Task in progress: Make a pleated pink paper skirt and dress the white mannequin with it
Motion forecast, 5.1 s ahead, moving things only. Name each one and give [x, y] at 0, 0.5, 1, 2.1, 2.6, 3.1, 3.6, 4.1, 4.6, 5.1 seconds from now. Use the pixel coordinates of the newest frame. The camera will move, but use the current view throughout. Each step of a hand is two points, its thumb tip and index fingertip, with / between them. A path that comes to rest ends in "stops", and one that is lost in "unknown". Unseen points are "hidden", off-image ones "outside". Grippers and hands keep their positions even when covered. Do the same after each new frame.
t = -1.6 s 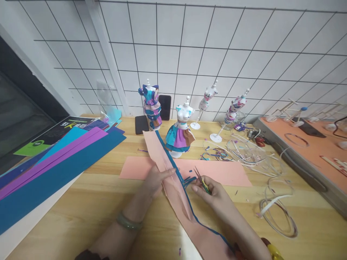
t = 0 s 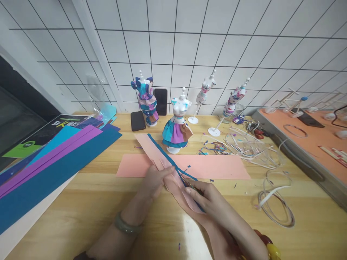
pink paper strip with teal edge: [178, 189] [179, 192] [180, 196] stops
small yellow-green thread snips: [190, 187] [190, 186] [194, 193] [190, 191] stops
left hand: [177, 167]/[174, 161] [181, 170]/[178, 161] [184, 173]/[182, 164] stops
right hand: [185, 188]/[178, 188] [188, 181]/[189, 196] [188, 180]/[191, 198] [188, 179]/[192, 197] [187, 178]/[192, 196] [187, 178]/[192, 197] [188, 179]/[192, 197] [187, 178]/[192, 195] [187, 178]/[191, 194] [188, 179]/[191, 197]

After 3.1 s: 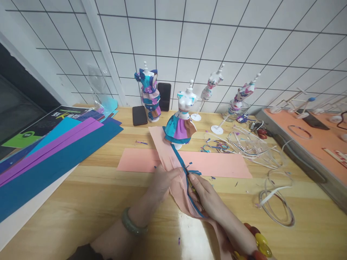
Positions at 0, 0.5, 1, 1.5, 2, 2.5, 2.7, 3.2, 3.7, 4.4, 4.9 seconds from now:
left hand: [185, 168]/[183, 161] [185, 167]/[183, 161] [185, 167]/[183, 160] [185, 168]/[183, 159] [186, 168]/[183, 159] [190, 173]/[189, 164] [190, 173]/[188, 165] [184, 164]/[185, 158] stops

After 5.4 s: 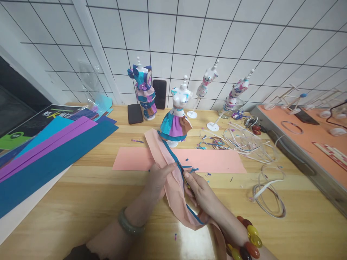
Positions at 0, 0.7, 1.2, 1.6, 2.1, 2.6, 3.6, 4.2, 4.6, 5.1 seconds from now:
left hand: [180, 163]/[178, 158] [180, 163]/[178, 159] [180, 164]/[179, 158] [175, 159]/[176, 154] [174, 159]/[174, 154] [180, 162]/[180, 156] [180, 164]/[181, 161] stops

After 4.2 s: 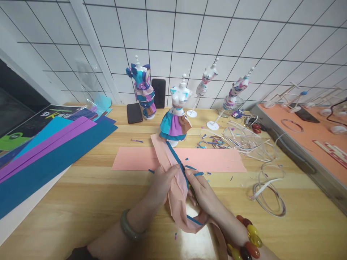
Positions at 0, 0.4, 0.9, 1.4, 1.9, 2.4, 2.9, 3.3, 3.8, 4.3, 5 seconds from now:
pink paper strip with teal edge: [178, 198] [178, 197] [177, 197] [176, 196] [176, 195] [175, 193] [168, 190] [166, 192] [165, 190] [170, 193] [170, 194]
small yellow-green thread snips: [188, 181] [187, 178] [188, 179] [187, 179] [187, 178] [186, 175] [181, 172] [179, 174] [179, 174] [181, 174] [182, 176]
left hand: [182, 165]/[182, 163] [182, 165]/[183, 161] [182, 165]/[182, 159] [179, 161]/[181, 159] [179, 162]/[180, 158] [179, 162]/[179, 159] [169, 152]/[182, 160] [171, 160]/[171, 155] [171, 159]/[170, 153] [175, 162]/[173, 154] [177, 163]/[175, 155]
right hand: [185, 170]/[187, 184] [185, 170]/[187, 185] [184, 170]/[186, 184] [184, 169]/[188, 185] [184, 169]/[187, 183] [185, 169]/[187, 183] [184, 173]/[181, 184] [183, 176]/[181, 187] [182, 177]/[181, 190] [181, 176]/[184, 190] [182, 174]/[185, 189]

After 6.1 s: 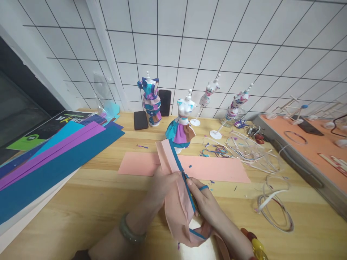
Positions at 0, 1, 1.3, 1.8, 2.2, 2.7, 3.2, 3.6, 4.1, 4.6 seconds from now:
left hand: [182, 172]/[181, 163] [185, 174]/[182, 161] [184, 170]/[182, 159] [184, 169]/[182, 158] [184, 170]/[182, 158] [181, 168]/[180, 158] [182, 168]/[180, 160] [182, 168]/[180, 159] [187, 172]/[186, 160] [190, 174]/[187, 160]

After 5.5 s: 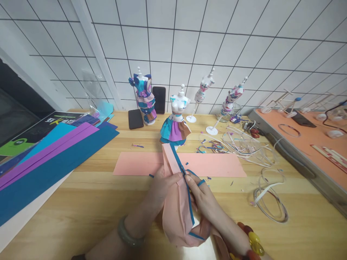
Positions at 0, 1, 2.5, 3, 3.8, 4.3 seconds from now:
right hand: [185, 174]/[184, 184] [185, 176]/[184, 188] [183, 176]/[187, 190] stops

